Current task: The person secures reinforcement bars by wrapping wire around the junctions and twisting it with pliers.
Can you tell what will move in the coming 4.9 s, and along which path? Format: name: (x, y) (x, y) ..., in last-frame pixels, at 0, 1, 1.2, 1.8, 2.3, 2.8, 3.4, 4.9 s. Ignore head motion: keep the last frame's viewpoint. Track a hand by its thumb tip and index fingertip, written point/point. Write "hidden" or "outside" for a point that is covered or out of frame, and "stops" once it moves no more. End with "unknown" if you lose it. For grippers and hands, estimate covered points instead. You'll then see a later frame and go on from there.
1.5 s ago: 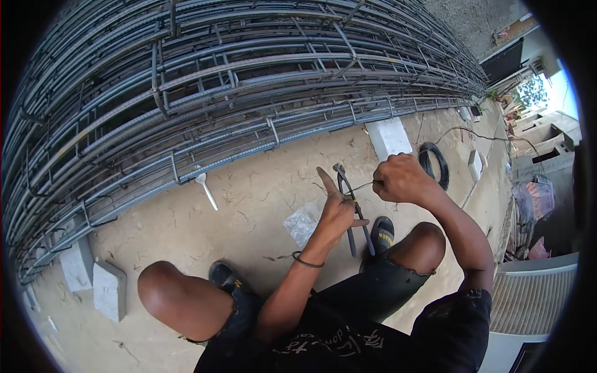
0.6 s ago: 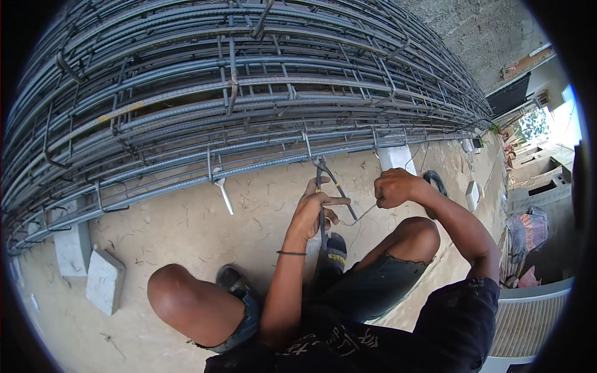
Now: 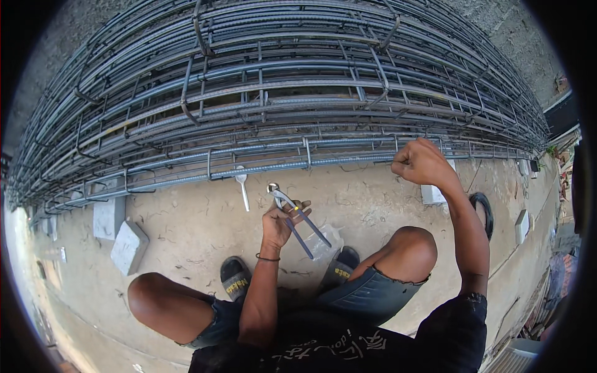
steel pincer pliers with dark handles: (294, 214) (278, 237) stops
length of thin tie wire: (410, 159) (378, 202) (366, 209) (372, 166) (362, 180) (351, 169) (339, 152) (325, 140)
left hand: (286, 215)/(289, 206) (319, 153)/(324, 150) (334, 157)/(337, 155) (317, 163)/(314, 161) (293, 133)/(283, 137) (299, 128)/(296, 125) (306, 141)/(305, 133) (313, 138)/(306, 129)
right hand: (400, 169)/(405, 168) (380, 200)/(377, 210) (368, 206)/(356, 213) (351, 160)/(351, 155) (319, 154)/(321, 151) (321, 151)/(321, 149) (318, 134)/(315, 125) (321, 127)/(320, 123)

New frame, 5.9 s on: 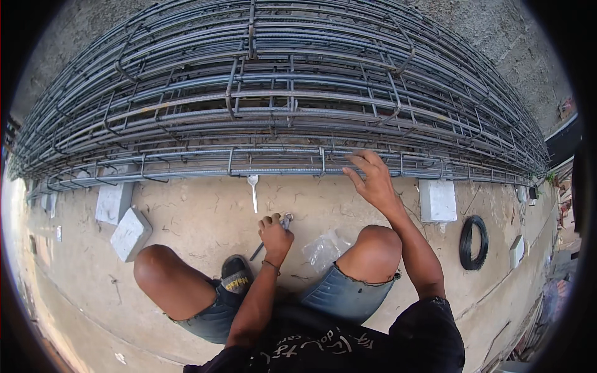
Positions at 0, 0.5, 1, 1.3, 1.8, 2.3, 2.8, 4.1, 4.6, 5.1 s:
steel pincer pliers with dark handles: (275, 233) (301, 229) (369, 162) (361, 155) (361, 155) (353, 163) (356, 153) (380, 163) (363, 150) (365, 179)
length of thin tie wire: (345, 168) (345, 168) (345, 168) (345, 168) (345, 168) (366, 204) hidden hidden (368, 230) (349, 237)
left hand: (280, 225)/(277, 217) (301, 227)/(305, 223) (349, 169)/(351, 160) (352, 158)/(354, 152) (348, 163)/(348, 162) (341, 138)/(359, 137) (356, 132)/(360, 142) (369, 145)/(373, 152) (355, 136)/(361, 146) (363, 155)/(361, 169)
right hand: (348, 172)/(351, 157) (352, 203)/(346, 186) (387, 184)/(385, 172) (390, 168)/(382, 148) (385, 163)/(386, 149) (369, 163)/(373, 169) (395, 178)/(400, 143) (405, 183)/(413, 175) (391, 185)/(403, 181) (371, 220)/(379, 218)

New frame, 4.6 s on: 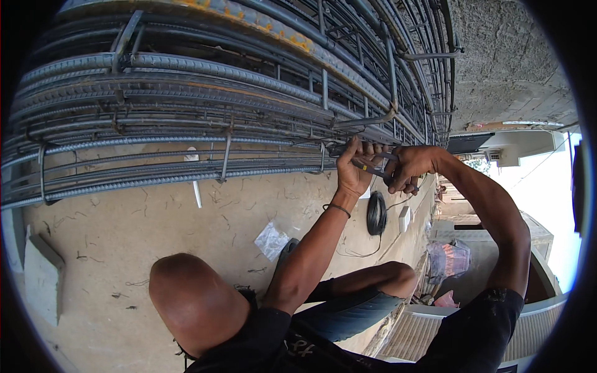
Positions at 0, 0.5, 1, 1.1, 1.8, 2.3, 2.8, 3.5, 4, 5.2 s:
steel pincer pliers with dark handles: (368, 162) (355, 185) (373, 166) (373, 166) (364, 174) (373, 166) (368, 173) (365, 172) (372, 183) (362, 182)
length of thin tie wire: (377, 238) (347, 241) (390, 240) (388, 238) (430, 200) (390, 238) (424, 187) (433, 202) (402, 237) (402, 237)
left hand: (357, 143)/(360, 154) (358, 162)/(351, 174) (360, 142)/(361, 155) (363, 143)/(365, 153) (362, 152)/(360, 162) (360, 145)/(361, 152) (362, 155)/(364, 161) (357, 147)/(358, 155) (352, 152)/(362, 163) (343, 151)/(352, 159)
right hand: (392, 200)/(396, 196) (358, 222)/(362, 219) (388, 185)/(390, 170) (388, 180)/(392, 171) (377, 211)/(381, 194) (386, 178)/(396, 161) (377, 209)/(383, 211) (374, 194)/(376, 200) (368, 237)/(354, 247) (389, 215)/(408, 193)

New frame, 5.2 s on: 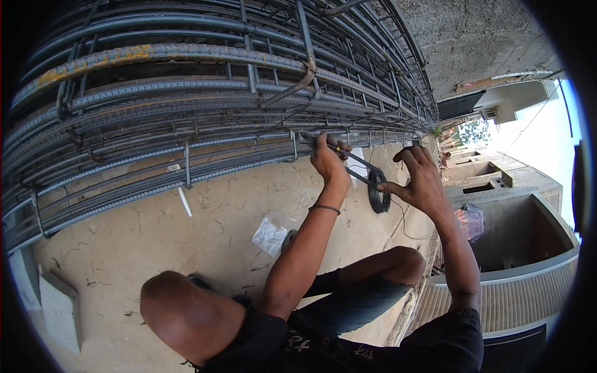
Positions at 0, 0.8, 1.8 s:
length of thin tie wire: (401, 210) (401, 210) (407, 221)
left hand: (322, 132)/(333, 139) (327, 133)/(343, 132) (343, 137)/(342, 140)
right hand: (382, 190)/(398, 163) (372, 150)/(382, 150) (354, 184)/(361, 188)

